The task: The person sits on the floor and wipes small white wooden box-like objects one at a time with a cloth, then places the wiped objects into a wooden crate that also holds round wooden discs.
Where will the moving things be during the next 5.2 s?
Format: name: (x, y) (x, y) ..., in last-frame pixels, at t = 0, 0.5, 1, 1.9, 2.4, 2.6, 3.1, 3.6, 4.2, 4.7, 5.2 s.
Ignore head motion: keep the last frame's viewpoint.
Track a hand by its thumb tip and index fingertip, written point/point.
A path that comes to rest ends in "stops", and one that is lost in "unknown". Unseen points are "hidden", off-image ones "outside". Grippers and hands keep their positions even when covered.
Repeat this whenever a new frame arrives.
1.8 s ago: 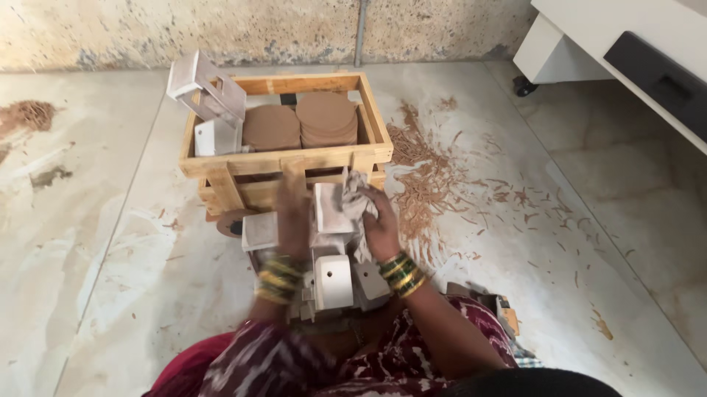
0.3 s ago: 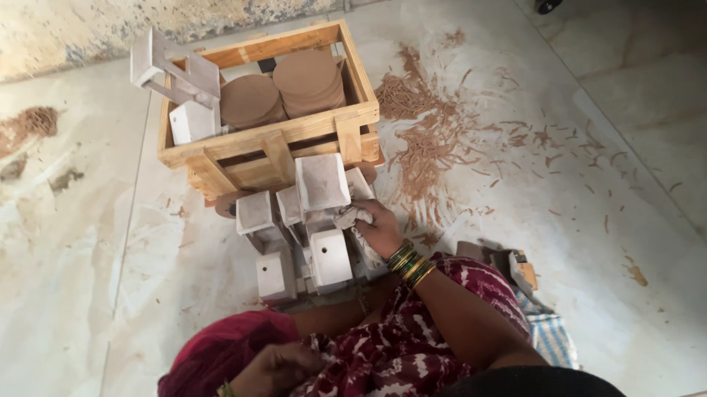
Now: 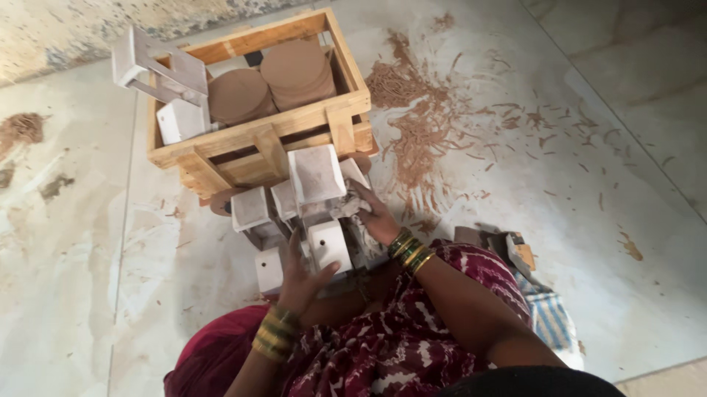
crumpled grey-white cloth: (351, 207) (351, 211) (352, 177) (312, 174) (307, 164) (311, 160) (333, 182) (312, 150) (332, 170) (316, 139) (349, 211)
left hand: (335, 268)/(295, 229) (357, 241)/(313, 214) (298, 201)/(266, 193) (280, 156)/(286, 158) (283, 156)/(283, 158) (286, 155)/(286, 158) (286, 155)/(285, 157) (301, 157)/(288, 137) (329, 184)/(316, 155) (334, 185)/(327, 168) (330, 190)/(322, 170)
right hand: (360, 213)/(351, 183) (355, 207)/(341, 185) (369, 195)/(355, 164) (333, 215)/(310, 192) (305, 145)/(301, 137) (308, 138)/(309, 131) (333, 184)/(332, 161) (318, 156)/(316, 130) (336, 173)/(337, 154) (309, 120)/(308, 122) (354, 195)/(353, 179)

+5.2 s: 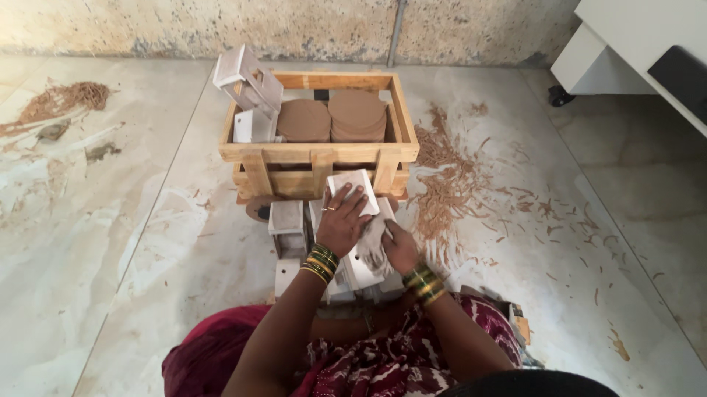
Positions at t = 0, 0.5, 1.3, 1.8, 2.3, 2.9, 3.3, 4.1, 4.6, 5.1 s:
crumpled grey-white cloth: (373, 243) (353, 261) (329, 295) (336, 274) (326, 262) (338, 293) (382, 248) (401, 240) (438, 227) (420, 231)
left hand: (367, 218)/(365, 199) (364, 218)/(365, 200) (318, 289)/(322, 278) (338, 310)/(341, 278) (326, 270)/(320, 254) (329, 295)/(336, 282) (344, 361)/(361, 347) (383, 286)/(384, 228) (381, 281)/(359, 230) (380, 269)/(351, 231)
right hand: (382, 230)/(385, 215) (360, 257)/(360, 240) (352, 284)/(353, 255) (365, 255)/(367, 236) (362, 254)/(366, 236) (349, 288)/(344, 257) (389, 250)/(380, 231) (410, 225)/(408, 218) (451, 213)/(449, 205) (438, 212)/(436, 204)

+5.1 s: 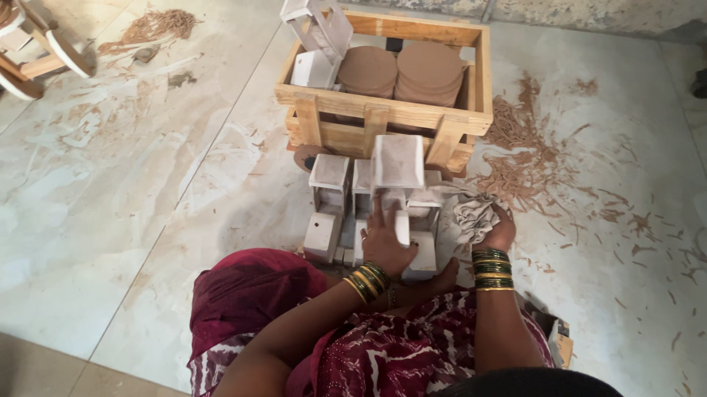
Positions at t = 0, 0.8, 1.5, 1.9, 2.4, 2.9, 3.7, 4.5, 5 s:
crumpled grey-white cloth: (471, 216) (453, 219) (448, 223) (446, 222) (433, 239) (412, 253) stops
white wooden toy tractor body: (393, 198) (264, 181) (279, 187) (282, 188) (283, 187) (283, 186) hidden (280, 194) (280, 194)
left hand: (414, 246)/(393, 200) (270, 228)/(247, 203) (288, 220)/(256, 184) (293, 228)/(265, 187) (299, 223)/(260, 189) (299, 223)/(265, 196) (325, 77)/(295, 50) (340, 77)/(304, 47) (337, 62)/(283, 35)
right hand: (497, 200)/(497, 190) (472, 204)/(470, 195) (467, 206)/(465, 197) (462, 204)/(461, 196) (437, 216)/(442, 205) (405, 251)/(422, 240) (402, 250)/(425, 248) stops

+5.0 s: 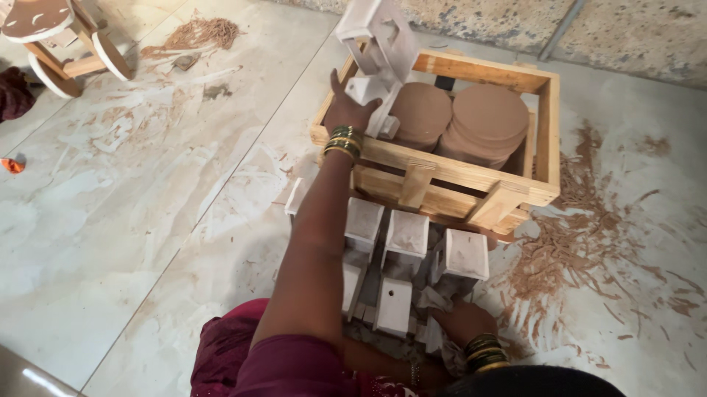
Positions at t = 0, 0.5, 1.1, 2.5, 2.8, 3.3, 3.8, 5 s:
crumpled grey-white cloth: (437, 320) (431, 322) (439, 309) (393, 299) (395, 284) (381, 321) (457, 295) (426, 314)
white wooden toy tractor body: (377, 64) (354, 100) (400, 258) (420, 261) (425, 258) (423, 252) (419, 262) (413, 260)
left hand: (383, 101)/(329, 65) (366, 160)/(336, 121) (408, 304)/(389, 255) (397, 335)/(379, 282) (399, 335)/(382, 290) (393, 317)/(384, 280) (401, 333)/(375, 279) (396, 333)/(380, 283)
right hand: (430, 311)/(453, 306) (424, 311)/(448, 304) (436, 292)/(447, 285) (396, 321)/(390, 293) (401, 299)/(401, 266) (378, 329)/(372, 302) (467, 302)/(474, 277) (433, 329)/(432, 304)

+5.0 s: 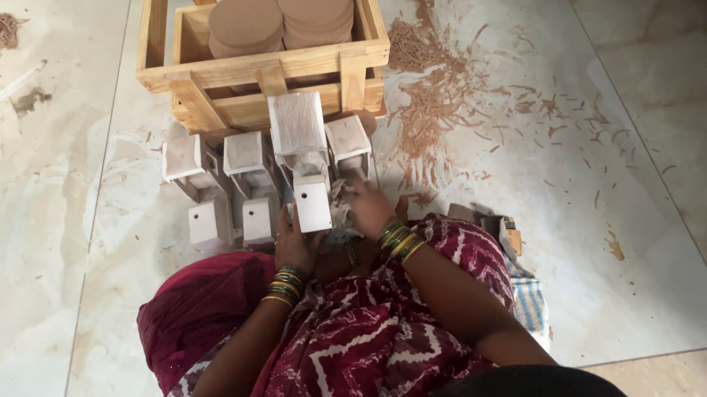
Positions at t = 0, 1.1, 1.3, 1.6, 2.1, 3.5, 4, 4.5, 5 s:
crumpled grey-white cloth: (344, 205) (340, 228) (343, 223) (337, 222) (324, 265) (275, 220) (335, 263) (312, 206) (335, 180)
white wooden toy tractor body: (305, 162) (304, 161) (304, 161) (305, 161) (306, 160) (308, 156) (307, 155) (317, 156) (327, 154)
left hand: (327, 233)/(294, 200) (326, 229)/(292, 198) (326, 229)/(291, 197) (325, 229)/(293, 195) (321, 257)/(317, 242) (280, 226)/(265, 209) (326, 245)/(333, 228) (337, 222)/(307, 188) (343, 224)/(305, 187)
right hand: (354, 213)/(345, 195) (347, 248)/(340, 229) (352, 228)/(343, 211) (343, 240)/(337, 218) (324, 263)/(312, 234) (327, 225)/(317, 193) (332, 259)/(317, 230) (318, 208)/(313, 178) (336, 183)/(346, 161)

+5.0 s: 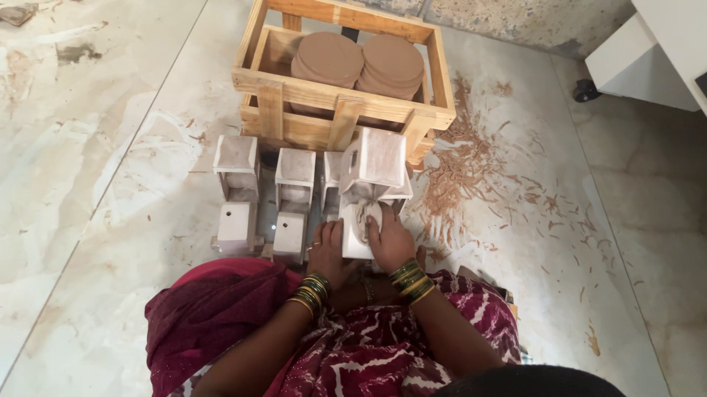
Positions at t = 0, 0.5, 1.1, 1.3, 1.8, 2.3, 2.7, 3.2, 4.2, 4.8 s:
crumpled grey-white cloth: (369, 218) (393, 221) (368, 134) (388, 134) (384, 195) (371, 196) (346, 204) (340, 205) (344, 198) (336, 202)
right hand: (371, 222)/(382, 205) (394, 221)/(407, 197) (374, 114)/(381, 111) (404, 116)/(409, 109) (391, 203)/(403, 174) (354, 208)/(356, 186) (345, 195)/(353, 187) (341, 196)/(348, 199) (341, 203)/(356, 189) (333, 199)/(352, 197)

